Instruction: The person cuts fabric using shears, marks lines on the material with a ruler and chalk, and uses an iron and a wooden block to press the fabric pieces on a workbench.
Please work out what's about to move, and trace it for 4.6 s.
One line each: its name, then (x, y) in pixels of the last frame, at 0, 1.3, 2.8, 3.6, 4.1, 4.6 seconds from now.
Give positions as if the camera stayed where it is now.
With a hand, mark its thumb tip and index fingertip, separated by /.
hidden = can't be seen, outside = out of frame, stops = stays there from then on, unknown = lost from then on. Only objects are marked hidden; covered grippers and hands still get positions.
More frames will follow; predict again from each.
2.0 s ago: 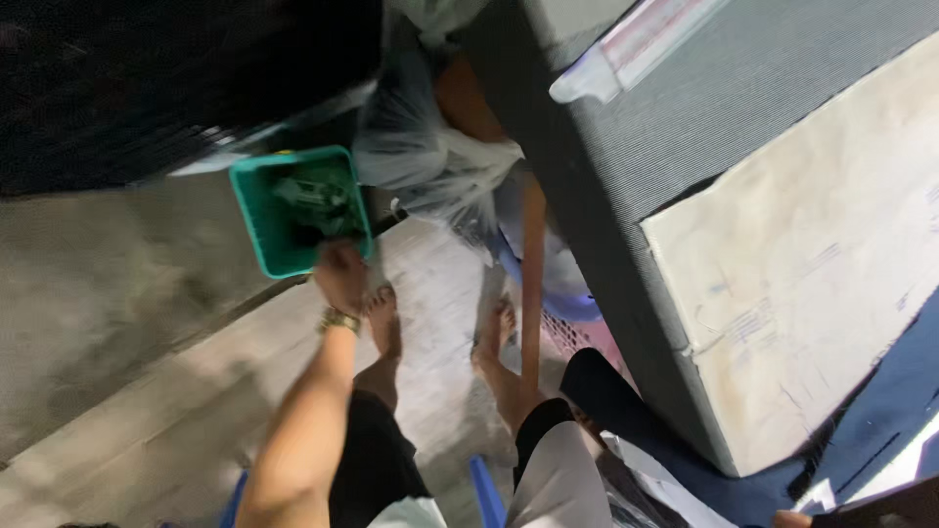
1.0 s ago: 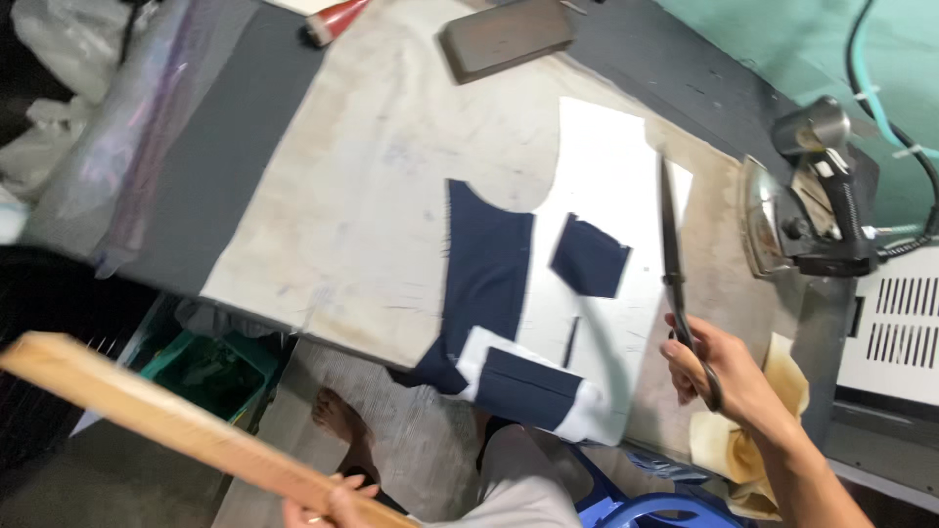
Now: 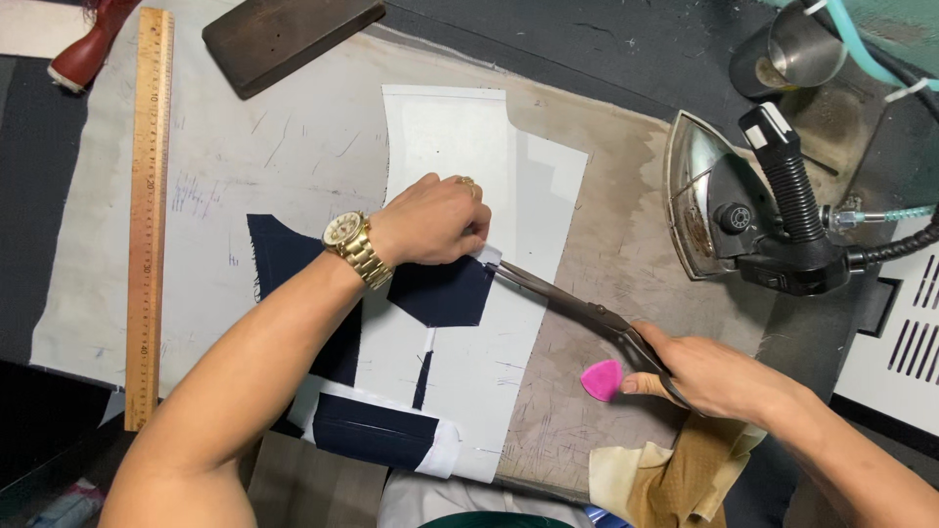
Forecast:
large tailor's shears: (599, 318) (566, 289) (565, 294) (579, 373) (663, 333) (670, 340)
left hand: (478, 239)/(469, 244) (477, 231)/(470, 239) (426, 225)/(414, 192) (494, 231)/(472, 236) (372, 309)/(369, 317) outside
right hand: (617, 387)/(633, 335) (575, 360)/(605, 311) (570, 376)/(606, 336) (557, 443)/(587, 412) (623, 400)/(657, 390) (661, 403)/(675, 389)

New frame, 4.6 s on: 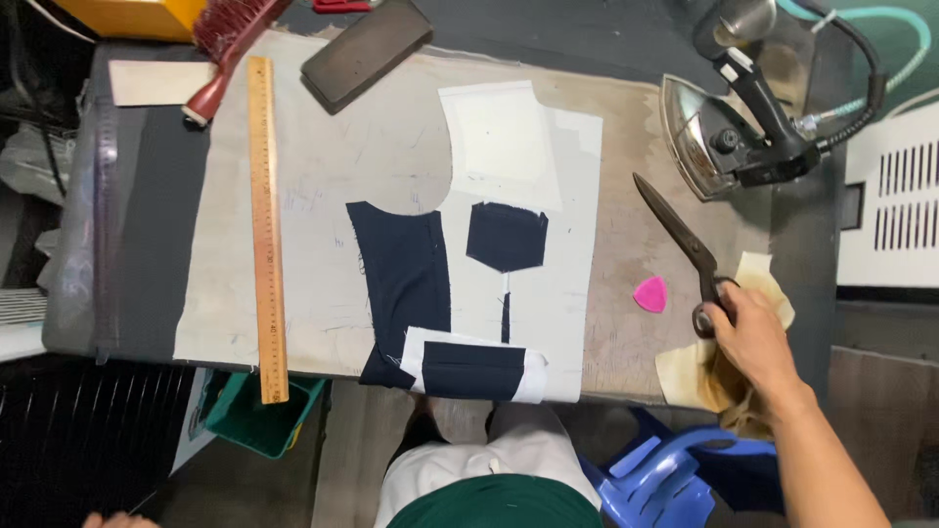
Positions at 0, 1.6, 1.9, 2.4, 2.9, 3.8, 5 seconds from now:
wooden ruler: (267, 227) (267, 227) (267, 227) (267, 227) (242, 249) (197, 286) (156, 233)
navy fabric panel with white interfacing: (481, 257) (478, 258) (479, 254) outside (374, 187) (397, 205) (414, 219)
left hand: (102, 500)/(84, 486) (382, 322)/(339, 299) (398, 365)/(369, 354) outside (273, 283)/(243, 257) (203, 357)/(194, 362) (253, 204)/(248, 186)
right hand: (705, 308)/(712, 296) (510, 116)/(527, 93) (498, 118)/(552, 96) outside (597, 308)/(595, 280) (455, 240)/(457, 223) (613, 253)/(625, 273)

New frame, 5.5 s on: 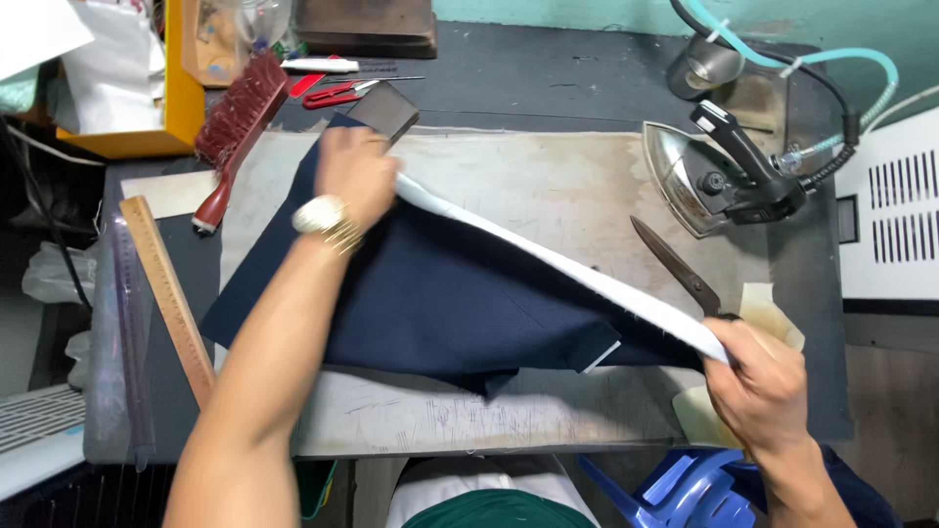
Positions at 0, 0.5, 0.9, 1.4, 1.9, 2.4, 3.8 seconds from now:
wooden ruler: (172, 308) (172, 308) (172, 308) (172, 308) (172, 308) (172, 308) (144, 360)
navy fabric panel with white interfacing: (455, 286) (309, 444) (422, 351) (442, 321) (420, 323) (422, 324) (427, 332)
right hand: (702, 342)/(689, 336) (552, 461)/(572, 479) (607, 348)/(613, 362) (501, 362)/(511, 330) (387, 463)/(382, 444) (414, 471)/(414, 455) (353, 495)/(353, 481)

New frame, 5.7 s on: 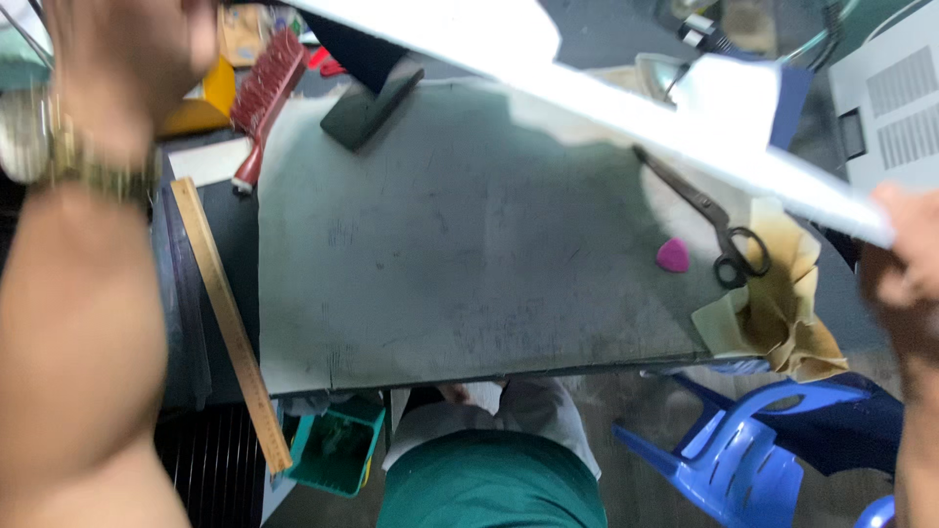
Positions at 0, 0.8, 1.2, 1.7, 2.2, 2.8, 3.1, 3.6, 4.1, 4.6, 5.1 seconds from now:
navy fabric panel with white interfacing: (572, 88) (475, 251) (477, 246) (475, 236) (466, 241) (462, 242) (462, 239) (460, 226) (461, 223) (473, 232) (480, 236)
steam iron with black handle: (682, 66) (682, 66) (682, 66) (705, 90) (696, 80) (447, 160) (478, 160) (485, 117) (604, 74) (766, 70) (764, 58)
left hand: outside/(182, 7) (440, 253)/(451, 231) (459, 143)/(458, 137) (484, 173)/(491, 163) (429, 207)/(429, 220) (428, 230)/(431, 230) (425, 230)/(430, 230) (413, 221)/(416, 214) (389, 222)/(395, 215) (405, 274)/(406, 264) (454, 199)/(457, 165)
right hand: (866, 212)/(878, 254) (526, 305)/(528, 292) (730, 115)/(759, 73) (707, 92)/(727, 62) (706, 6)/(728, 35) (412, 152)/(443, 151) (450, 163)/(482, 155) (452, 97)/(490, 104) (583, 32)/(613, 45) (778, 11)/(787, 28) (727, 107)/(747, 71)

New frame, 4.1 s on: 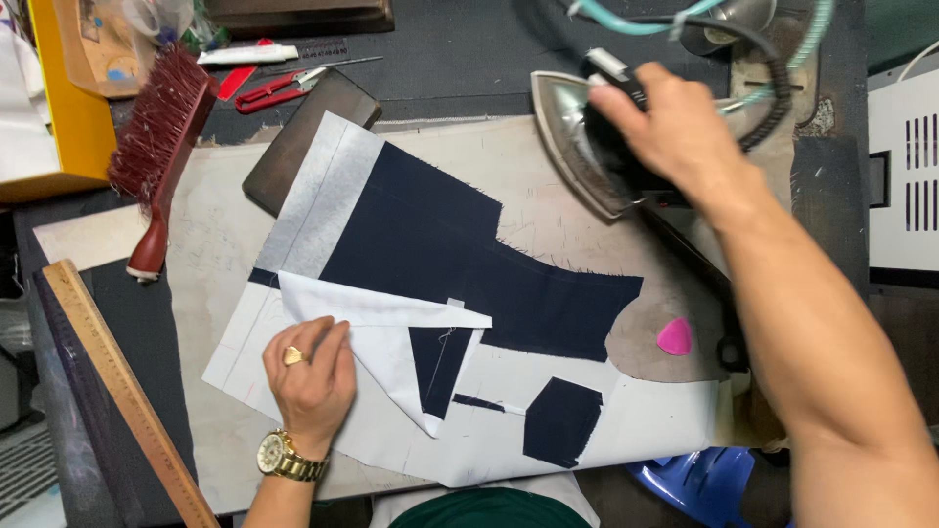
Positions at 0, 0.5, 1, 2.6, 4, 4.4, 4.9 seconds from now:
navy fabric panel with white interfacing: (433, 320) (447, 317) (455, 334) (589, 435) (430, 320) stops
steam iron with black handle: (616, 144) (800, 113) (796, 105) stops
red bristle hand brush: (161, 144) (161, 144) (161, 144) (161, 144) (148, 147) (385, 280) (361, 376)
left hand: (340, 336)/(348, 328) (366, 387)/(367, 373) (423, 295)/(425, 256) (190, 490)/(211, 496) (151, 216)/(123, 207) (384, 353)/(381, 356) (375, 438)/(387, 432)
right hand: (595, 93)/(631, 104) (832, 42)/(838, 63) (760, 182)/(793, 144) outside (495, 384)/(498, 360) (515, 396)/(525, 374) (528, 398)/(532, 375)

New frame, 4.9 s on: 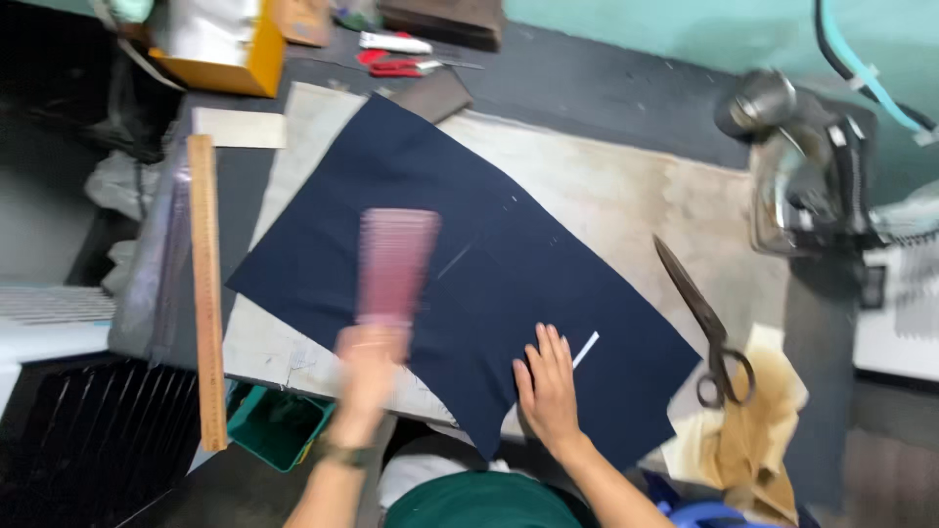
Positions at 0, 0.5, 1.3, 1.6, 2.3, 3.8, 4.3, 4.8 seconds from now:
wooden ruler: (207, 290) (207, 290) (207, 290) (192, 237) (340, 303) (362, 314) (356, 316) (364, 313)
red bristle hand brush: (393, 279) (369, 295) (271, 112) (305, 108) stops
left hand: (384, 340)/(393, 344) (399, 374)/(394, 391) (275, 177)/(259, 161) (217, 235)/(194, 235) (351, 298)/(352, 275) (385, 299)/(389, 281) stops
right hand: (519, 359)/(528, 343) (510, 368)/(516, 346) (395, 347)/(399, 322) (347, 355)/(351, 340) (495, 229)/(496, 220) (476, 244)/(476, 238) (476, 244)/(478, 238) (494, 241)/(497, 232)

